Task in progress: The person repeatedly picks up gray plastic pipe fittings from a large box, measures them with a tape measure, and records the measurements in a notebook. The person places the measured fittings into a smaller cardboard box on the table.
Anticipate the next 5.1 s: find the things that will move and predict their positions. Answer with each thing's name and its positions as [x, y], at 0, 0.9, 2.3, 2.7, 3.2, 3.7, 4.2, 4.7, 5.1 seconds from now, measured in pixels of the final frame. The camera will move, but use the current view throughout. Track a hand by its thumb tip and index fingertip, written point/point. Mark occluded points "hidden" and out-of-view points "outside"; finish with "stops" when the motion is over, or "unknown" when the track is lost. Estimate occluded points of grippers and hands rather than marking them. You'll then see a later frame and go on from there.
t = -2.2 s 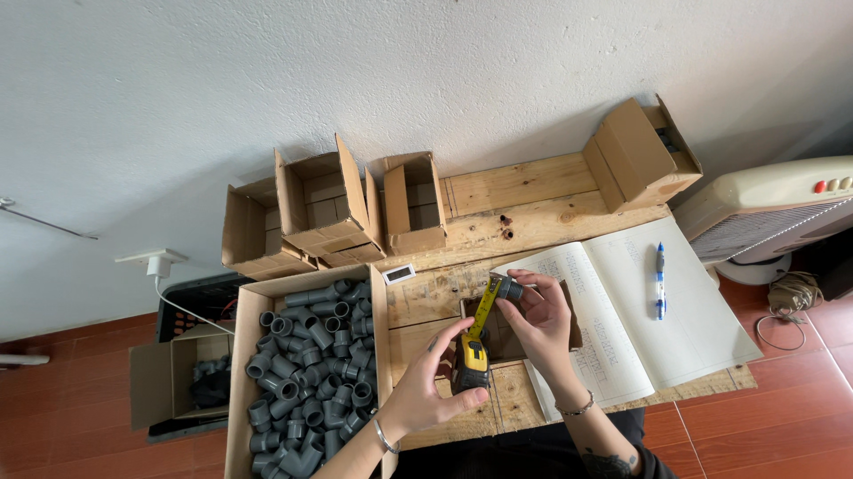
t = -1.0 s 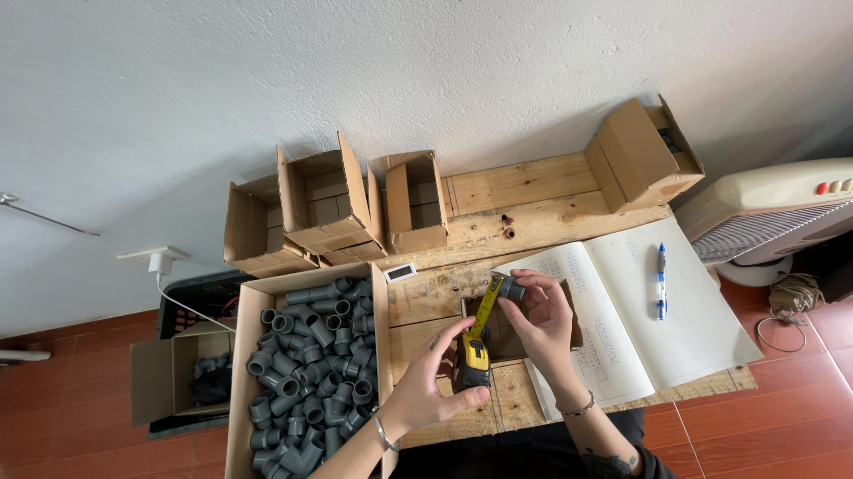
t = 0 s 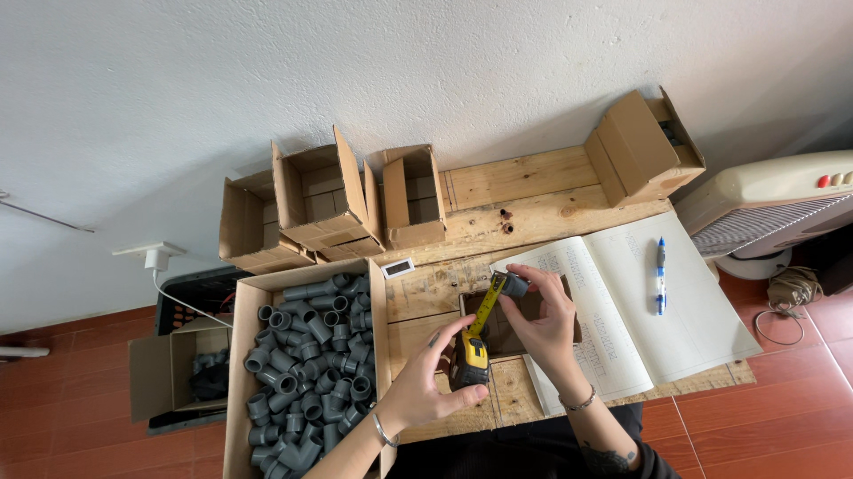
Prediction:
yellow and black tape measure: [469, 359] [469, 359] [421, 350] stops
blue and white pen: [660, 275] [660, 275] [660, 275] [660, 275] [663, 271] [678, 231] [660, 244] [671, 247] [651, 272]
gray plastic pipe fitting: [512, 285] [512, 287] [474, 310] stops
left hand: [485, 390]/[478, 319] [486, 388]/[476, 319] [470, 363]/[470, 341] [474, 358]/[471, 345] stops
right hand: [503, 294]/[510, 270] [501, 294]/[510, 272] [490, 313]/[469, 303] [522, 286]/[509, 277] [666, 257]/[654, 244] [652, 233]/[643, 233] [636, 237]/[632, 245] [646, 236]/[642, 243] [671, 265]/[655, 251]

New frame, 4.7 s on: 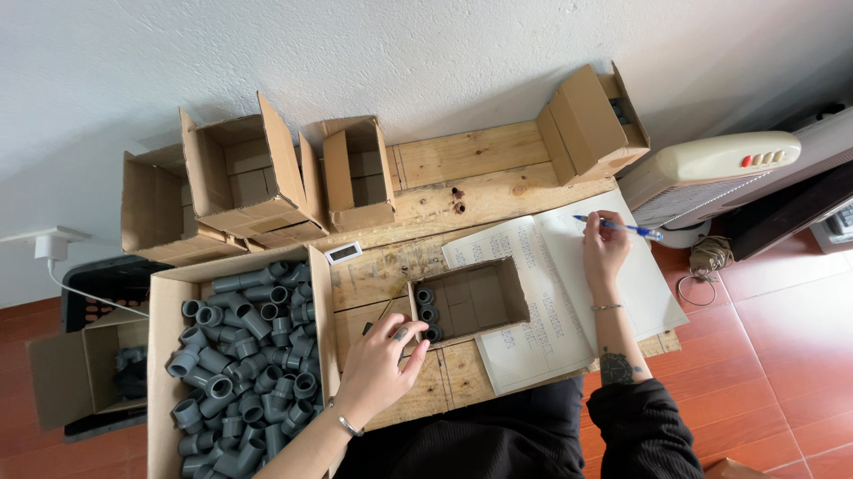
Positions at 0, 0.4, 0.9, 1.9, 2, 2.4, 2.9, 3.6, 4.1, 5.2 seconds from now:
yellow and black tape measure: [369, 330] [369, 330] [369, 330] [369, 330] [369, 330] [369, 330] [395, 351] [386, 322] [397, 346] [399, 347]
blue and white pen: [618, 226] [598, 250] stops
gray plastic pipe fitting: hidden hidden hidden [296, 287] [291, 285] [390, 309] [445, 272] [453, 267] stops
left hand: [425, 341]/[426, 329] [426, 343]/[427, 329] [425, 342]/[425, 325] [309, 298]/[300, 282] [300, 290]/[292, 277] [400, 314]/[388, 301] [403, 367]/[388, 326] [398, 351]/[392, 302] [402, 376]/[411, 314] [401, 373]/[416, 315]
right hand: [595, 214]/[591, 220] [616, 241]/[602, 228] [620, 247]/[604, 231] [496, 273]/[474, 274] [491, 278]/[469, 280] [409, 332]/[395, 300] [443, 289]/[446, 258] [448, 283]/[456, 259] [450, 280]/[461, 258] [450, 282]/[455, 263]

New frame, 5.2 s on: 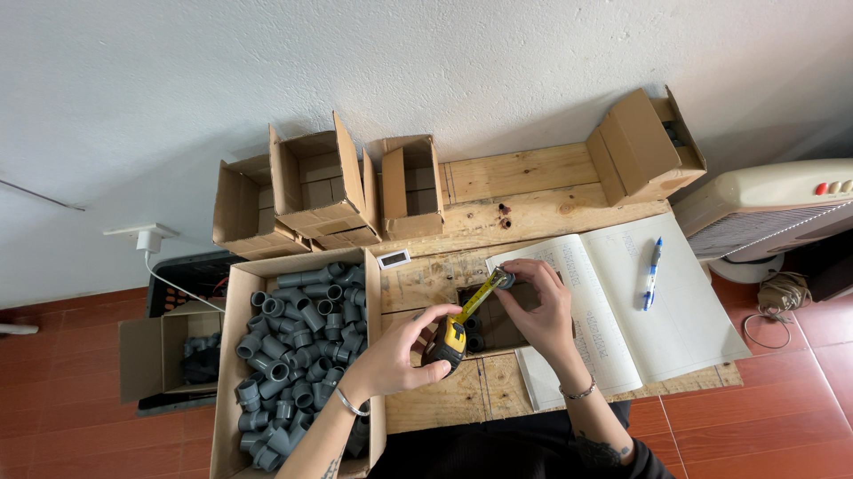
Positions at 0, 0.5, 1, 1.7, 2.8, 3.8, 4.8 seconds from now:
yellow and black tape measure: [446, 343] [446, 344] [460, 348] stops
left hand: [448, 366]/[464, 314] [448, 366]/[464, 313] [463, 370]/[472, 309] [465, 374]/[473, 311] [465, 374]/[472, 310] stops
right hand: [497, 287]/[504, 269] [498, 287]/[505, 269] [500, 289]/[506, 261] [501, 289]/[505, 262] [519, 280]/[515, 265] stops

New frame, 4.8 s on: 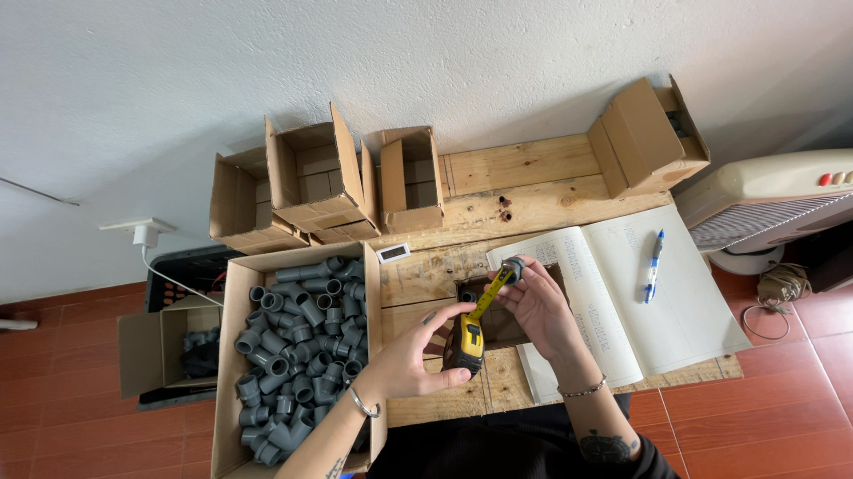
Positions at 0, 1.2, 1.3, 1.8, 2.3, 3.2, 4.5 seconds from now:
right hand: [526, 273]/[515, 269] [504, 285]/[517, 261] [505, 285]/[517, 262] [504, 286]/[516, 262] [506, 285]/[515, 261] [509, 282]/[517, 251] [507, 281]/[514, 254]

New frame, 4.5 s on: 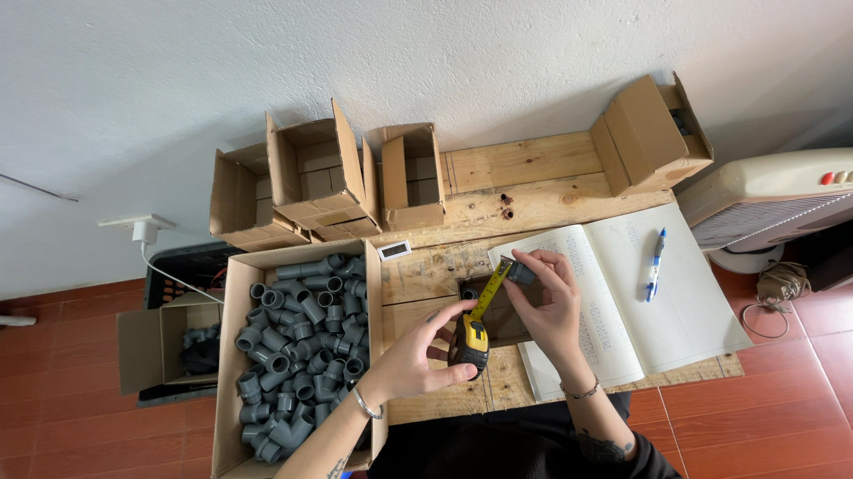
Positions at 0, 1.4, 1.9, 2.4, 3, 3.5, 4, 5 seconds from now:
yellow and black tape measure: [468, 343] [428, 327] [411, 323] stops
gray plastic pipe fitting: [520, 273] [498, 287] [494, 329] stops
left hand: [475, 371]/[479, 305] [439, 330]/[427, 296] [475, 338]/[469, 321] [473, 339]/[469, 323] [473, 338]/[471, 323] [473, 338]/[471, 323] [478, 352]/[474, 333] [477, 350]/[476, 331]
right hand: [508, 280]/[515, 252] [502, 293]/[500, 278] [495, 323]/[498, 321] [502, 317]/[502, 322] [500, 319]/[502, 328] [490, 320]/[494, 326] [493, 333]/[490, 318] [490, 335]/[495, 326]

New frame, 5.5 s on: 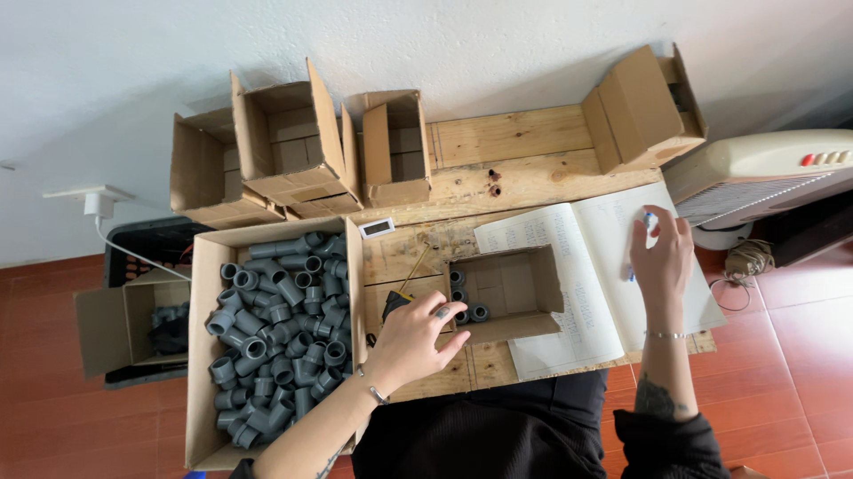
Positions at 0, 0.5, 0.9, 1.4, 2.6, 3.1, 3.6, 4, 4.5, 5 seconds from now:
yellow and black tape measure: [396, 306] [396, 306] [396, 306] [396, 306] [396, 306] [396, 306] [396, 306] [396, 306] [414, 318] [426, 300]
blue and white pen: [641, 243] [661, 239] [666, 218] [660, 218] [646, 261] stops
gray plastic pipe fitting: hidden hidden hidden hidden hidden hidden [301, 252] [427, 283] [491, 248] [493, 249]
left hand: [465, 334]/[463, 312] [469, 333]/[464, 295] [468, 333]/[463, 296] [470, 334]/[466, 295] [468, 335]/[464, 295] [317, 256]/[299, 250] [315, 251]/[294, 257] [432, 295]/[420, 281] [424, 339]/[414, 303] [445, 333]/[436, 274]
right hand: [642, 225]/[646, 210] [665, 238]/[654, 216] [630, 210]/[623, 212] [628, 212]/[623, 216] [656, 240]/[641, 226] [622, 227]/[611, 217] [541, 252]/[525, 247] [440, 304]/[430, 276] [485, 254]/[483, 237] [486, 261]/[486, 236]

